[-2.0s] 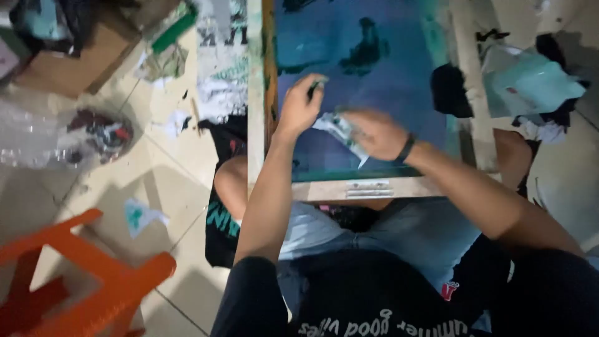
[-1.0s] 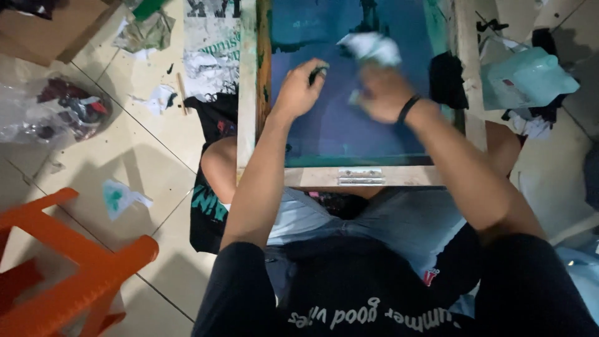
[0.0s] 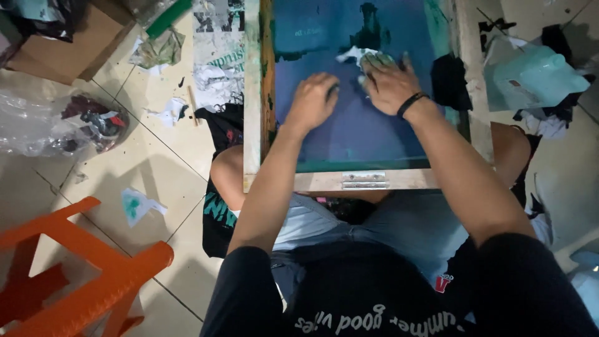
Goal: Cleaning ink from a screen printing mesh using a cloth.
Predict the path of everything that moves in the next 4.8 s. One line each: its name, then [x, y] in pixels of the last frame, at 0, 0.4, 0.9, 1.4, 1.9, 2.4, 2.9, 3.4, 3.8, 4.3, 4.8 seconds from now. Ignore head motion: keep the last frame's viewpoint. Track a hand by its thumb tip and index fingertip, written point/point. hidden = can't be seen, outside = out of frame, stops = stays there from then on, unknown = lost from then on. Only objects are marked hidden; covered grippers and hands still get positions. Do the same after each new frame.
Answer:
white ink-stained cloth: [367, 59] [376, 54] [351, 102] [381, 53] [388, 53] [356, 89] [343, 111] [375, 59] [344, 109] [337, 111] [404, 62]
left hand: [335, 92]/[339, 82] [329, 87]/[334, 82] [332, 86]/[334, 74] [327, 86]/[330, 79] [332, 84]/[336, 78] [333, 86]/[335, 78] [333, 87]/[337, 75] [334, 90]/[339, 79] [324, 80]/[330, 74] [324, 82]/[329, 76] [321, 80]/[325, 72]
right hand: [361, 75]/[362, 68] [359, 87]/[362, 67] [344, 105]/[354, 77] [368, 81]/[373, 56] [370, 86]/[373, 62] [346, 131]/[345, 114] [333, 146]/[323, 127] [358, 87]/[359, 69] [341, 114]/[343, 86] [364, 129]/[353, 118] [395, 101]/[392, 86]

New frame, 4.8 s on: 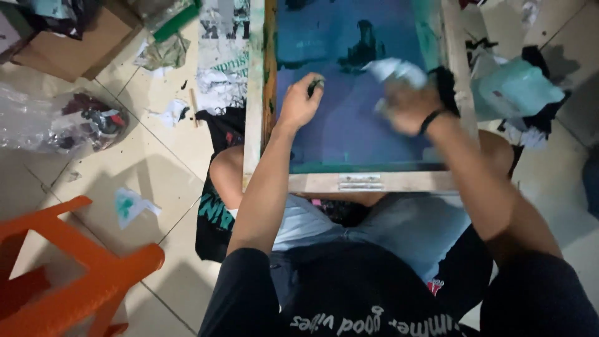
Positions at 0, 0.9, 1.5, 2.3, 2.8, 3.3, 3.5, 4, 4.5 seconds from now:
white ink-stained cloth: [397, 74] [332, 115] [335, 75] [308, 124] [348, 97] [352, 112] [370, 83] [359, 95] [358, 95]
left hand: [320, 86]/[324, 80] [290, 70]/[296, 65] [300, 75]/[306, 72] [308, 85]/[310, 75] [318, 90]/[321, 82] [331, 96]/[336, 89] [330, 97]/[335, 90] [332, 100]/[338, 92] [335, 102]/[338, 94]
right hand: [388, 109]/[385, 96] [331, 149]/[320, 130] [319, 100]/[326, 79] [303, 161]/[311, 150] [350, 136]/[345, 118] [345, 134]/[351, 114] [351, 113]/[359, 97] [349, 121]/[342, 116] [341, 126]/[345, 120]

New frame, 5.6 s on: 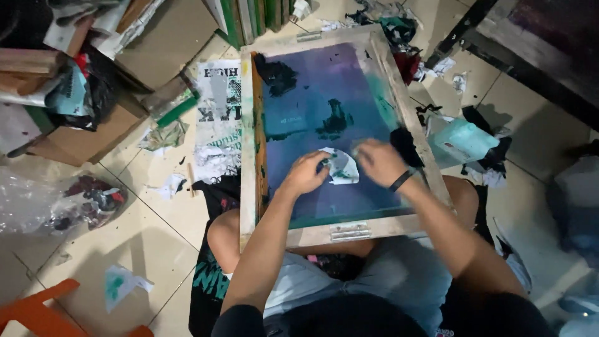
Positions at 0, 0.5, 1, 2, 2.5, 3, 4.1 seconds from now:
white ink-stained cloth: [341, 167] [331, 163] [320, 185] [339, 171] [335, 169] [350, 180] [323, 168]
small black rag: [406, 147] [406, 147] [406, 147] [403, 147] [408, 124] [384, 196] [373, 170]
left hand: [327, 167]/[332, 157] [319, 162]/[315, 147] [304, 149]/[294, 142] [339, 176]/[338, 156] [338, 175]/[330, 155] [350, 193]/[348, 166] [324, 172]/[320, 154]
right hand: [358, 157]/[355, 153] [335, 173]/[327, 163] [319, 185]/[311, 181] [402, 148]/[405, 134] [422, 129]/[417, 119] [381, 197]/[381, 184] [380, 182]/[375, 181]

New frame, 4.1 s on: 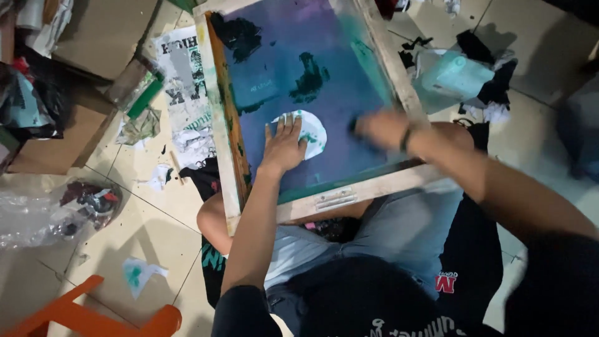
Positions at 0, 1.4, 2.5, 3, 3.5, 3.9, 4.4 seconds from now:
white ink-stained cloth: [304, 134] [331, 147] [362, 138] [353, 132] [362, 148] [362, 159] [352, 162]
small black rag: [358, 127] [301, 128] [287, 121] stops
left hand: [305, 138]/[299, 118] [309, 137]/[313, 127] [319, 118]/[328, 107] [330, 123]/[337, 115] [336, 130]/[342, 119] [343, 136]/[348, 121] [339, 132]/[336, 113]
right hand: [367, 139]/[363, 138] [337, 150]/[332, 148] [355, 165]/[362, 152] [361, 146]/[354, 143] [365, 146]/[368, 143] [360, 156]/[360, 158] [355, 169]/[342, 149]

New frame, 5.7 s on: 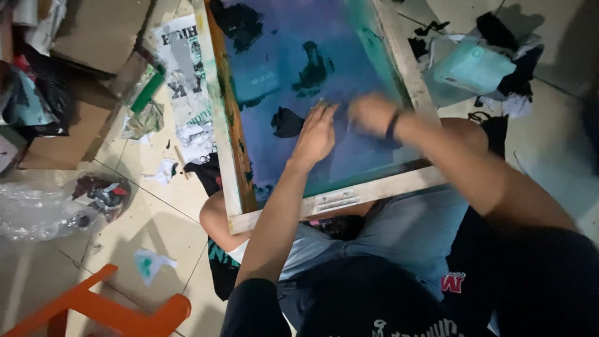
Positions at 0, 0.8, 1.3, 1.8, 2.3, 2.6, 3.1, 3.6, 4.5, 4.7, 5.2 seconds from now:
white ink-stained cloth: [354, 122] [358, 97] [360, 81] [363, 62] [367, 72] [345, 169] [343, 167] [343, 161] [351, 109] [332, 55] [367, 155]
left hand: [330, 122]/[338, 106] [321, 124]/[329, 107] [316, 120]/[320, 108] [332, 122]/[338, 113] [332, 121]/[339, 113] [331, 118]/[338, 111] [333, 122]/[340, 112] [326, 117]/[334, 108] [332, 120]/[330, 106] [335, 120]/[332, 107] [338, 115]/[336, 101]
right hand: [355, 125]/[353, 121] [359, 99]/[360, 98] [366, 81]/[373, 85] [366, 65]/[372, 70] [368, 76]/[371, 73] [352, 172]/[344, 169] [346, 168]/[344, 166] [348, 161]/[345, 159] [354, 112]/[353, 110] [336, 56]/[334, 57] [369, 154]/[365, 152]

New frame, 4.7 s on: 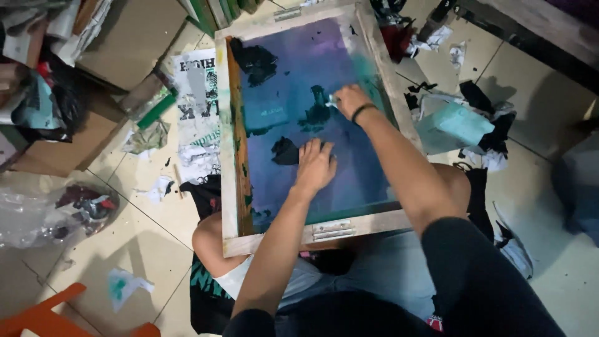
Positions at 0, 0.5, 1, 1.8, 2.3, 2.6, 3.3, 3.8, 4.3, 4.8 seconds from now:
white ink-stained cloth: [334, 101] [361, 194] [357, 163] [329, 147] [345, 127] [367, 121] [349, 148] [345, 149] [343, 155] [342, 155]
small black rag: [285, 151] [285, 151] [272, 156] [257, 162] stops
left hand: [333, 159]/[332, 146] [337, 154]/[336, 142] [323, 153]/[314, 140] [326, 145]/[325, 140] [327, 153]/[321, 136] [338, 163]/[327, 142] [328, 158]/[322, 141] [334, 161]/[323, 142] [338, 164]/[334, 143] [338, 159]/[336, 152]
right hand: [338, 102]/[336, 103] [363, 193]/[360, 190] [363, 162]/[357, 157] [338, 142]/[334, 132] [357, 125]/[356, 120] [365, 119]/[370, 116] [351, 144]/[347, 138] [347, 149]/[346, 141] [347, 150]/[342, 143] [344, 150]/[341, 144]

